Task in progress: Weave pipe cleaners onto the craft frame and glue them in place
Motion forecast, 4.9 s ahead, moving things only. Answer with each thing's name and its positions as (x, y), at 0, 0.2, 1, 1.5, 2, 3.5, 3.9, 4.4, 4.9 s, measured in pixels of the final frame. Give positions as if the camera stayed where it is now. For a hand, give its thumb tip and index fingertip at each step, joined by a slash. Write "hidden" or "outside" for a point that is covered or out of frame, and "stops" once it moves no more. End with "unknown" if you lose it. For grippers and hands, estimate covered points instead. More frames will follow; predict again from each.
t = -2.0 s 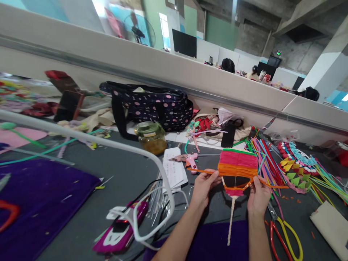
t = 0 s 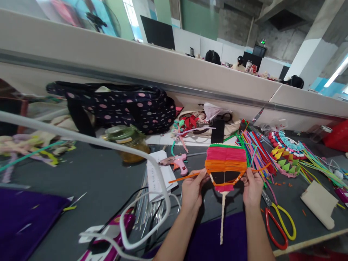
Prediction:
right hand: (249, 169)/(248, 170) (248, 169)/(248, 171) (247, 171)/(247, 172) (249, 173)/(249, 173) (248, 174)/(249, 174) (247, 169)/(248, 170) (247, 169)/(246, 170) (249, 168)/(250, 172) (239, 172)/(245, 162)

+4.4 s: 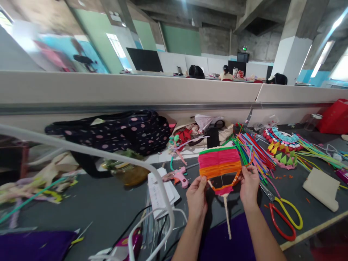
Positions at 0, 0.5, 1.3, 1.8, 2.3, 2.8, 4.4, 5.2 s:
woven pipe cleaner fan frame: (221, 172) (217, 169) (218, 171) (218, 172) (220, 171) (216, 169) (229, 172) (224, 184)
left hand: (207, 177)/(207, 178) (203, 178)/(202, 178) (203, 177)/(202, 178) (203, 177)/(203, 178) (204, 177)/(205, 179) (201, 177)/(202, 179) (215, 185)/(214, 180) (206, 205)/(210, 210)
right hand: (244, 167)/(247, 170) (235, 171)/(240, 162) (237, 172)/(238, 167) (236, 172)/(237, 169) (237, 172)/(240, 167) (236, 171)/(235, 168) (244, 175)/(246, 177) (247, 177)/(245, 178)

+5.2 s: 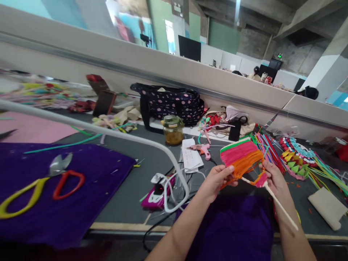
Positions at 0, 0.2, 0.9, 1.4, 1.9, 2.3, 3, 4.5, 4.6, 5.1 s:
woven pipe cleaner fan frame: (246, 162) (241, 166) (235, 159) (180, 128) (163, 137) (171, 135) (181, 138) (197, 140) (198, 140) (200, 141)
pink hot glue gun: (203, 149) (203, 149) (203, 149) (202, 150) (200, 150) (216, 147) (237, 164) (223, 172) stops
left hand: (235, 168)/(234, 175) (233, 175)/(233, 179) (227, 174)/(233, 177) (182, 149)/(188, 149) (168, 149)/(168, 150) (176, 152)/(176, 157) (191, 158)/(194, 161) (197, 163)/(198, 166) (197, 163)/(198, 165) (198, 163)/(197, 168)
right hand: (263, 164)/(261, 166) (260, 164)/(256, 166) (216, 231)/(210, 229) (221, 169)/(220, 167) (202, 154)/(204, 152) (214, 153)/(218, 151) (225, 174)/(224, 171) (212, 180)/(209, 189) stops

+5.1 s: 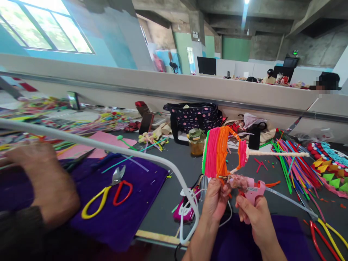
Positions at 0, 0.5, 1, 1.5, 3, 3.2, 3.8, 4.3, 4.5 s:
woven pipe cleaner fan frame: (223, 152) (223, 152) (222, 152) (218, 150) (220, 152) (220, 151) (224, 153) (228, 154) (231, 154)
pink hot glue gun: (249, 187) (249, 187) (249, 188) (267, 182) hidden hidden hidden hidden hidden
left hand: (223, 177)/(221, 181) (222, 177)/(221, 183) (224, 177)/(222, 179) (217, 175)/(219, 175) (228, 174)/(228, 171) (230, 174)/(228, 172) (231, 176)/(231, 175) stops
right hand: (237, 196)/(237, 207) (237, 196)/(237, 206) (236, 198)/(240, 214) (259, 189)/(256, 185) (234, 182)/(233, 185) (236, 184)/(235, 188) (237, 186)/(238, 190) (236, 187)/(236, 190) (245, 190)/(246, 177)

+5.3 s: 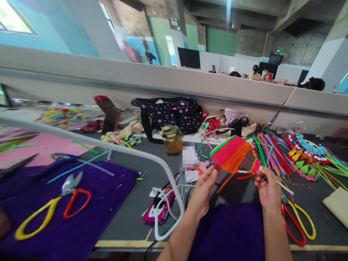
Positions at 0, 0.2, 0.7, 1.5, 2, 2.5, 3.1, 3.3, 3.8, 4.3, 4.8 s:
woven pipe cleaner fan frame: (237, 156) (245, 156) (252, 157) (251, 158) (248, 158) (245, 160) (244, 161) (243, 161) (240, 163) (238, 162) (238, 155)
left hand: (219, 171)/(221, 165) (217, 171)/(217, 162) (221, 175)/(218, 164) (221, 186)/(226, 171) (236, 177)/(238, 175) (238, 180)/(239, 184) (237, 180)/(237, 185) (236, 180)/(237, 184) (235, 183)/(232, 182) (228, 188)/(228, 187) (236, 185)/(237, 184)
right hand: (265, 168)/(263, 171) (271, 171)/(270, 173) (279, 175)/(278, 178) (277, 174)/(276, 177) (273, 174)/(272, 177) (271, 175)/(268, 178) (271, 177)/(268, 180) (270, 177)/(267, 179) (267, 177)/(264, 180) (265, 177)/(262, 180) (261, 179)/(256, 180)

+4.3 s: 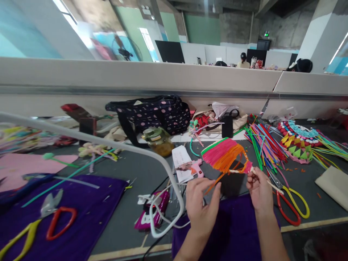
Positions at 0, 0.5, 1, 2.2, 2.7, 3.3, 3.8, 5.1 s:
woven pipe cleaner fan frame: (227, 157) (227, 150) (229, 152) (223, 154) (220, 151) (214, 159) (221, 161) (231, 179)
left hand: (217, 186)/(216, 185) (226, 180)/(228, 179) (231, 176)/(234, 176) (222, 179)/(224, 173) (216, 179)/(214, 173) (212, 179)/(211, 179) (214, 176)/(214, 172) outside
right hand: (256, 168)/(253, 171) (252, 171)/(247, 172) (242, 182)/(238, 179) (225, 177)/(223, 179) (224, 176)/(221, 177) (216, 183)/(214, 186) (224, 188)/(221, 185) (195, 169)/(197, 169)

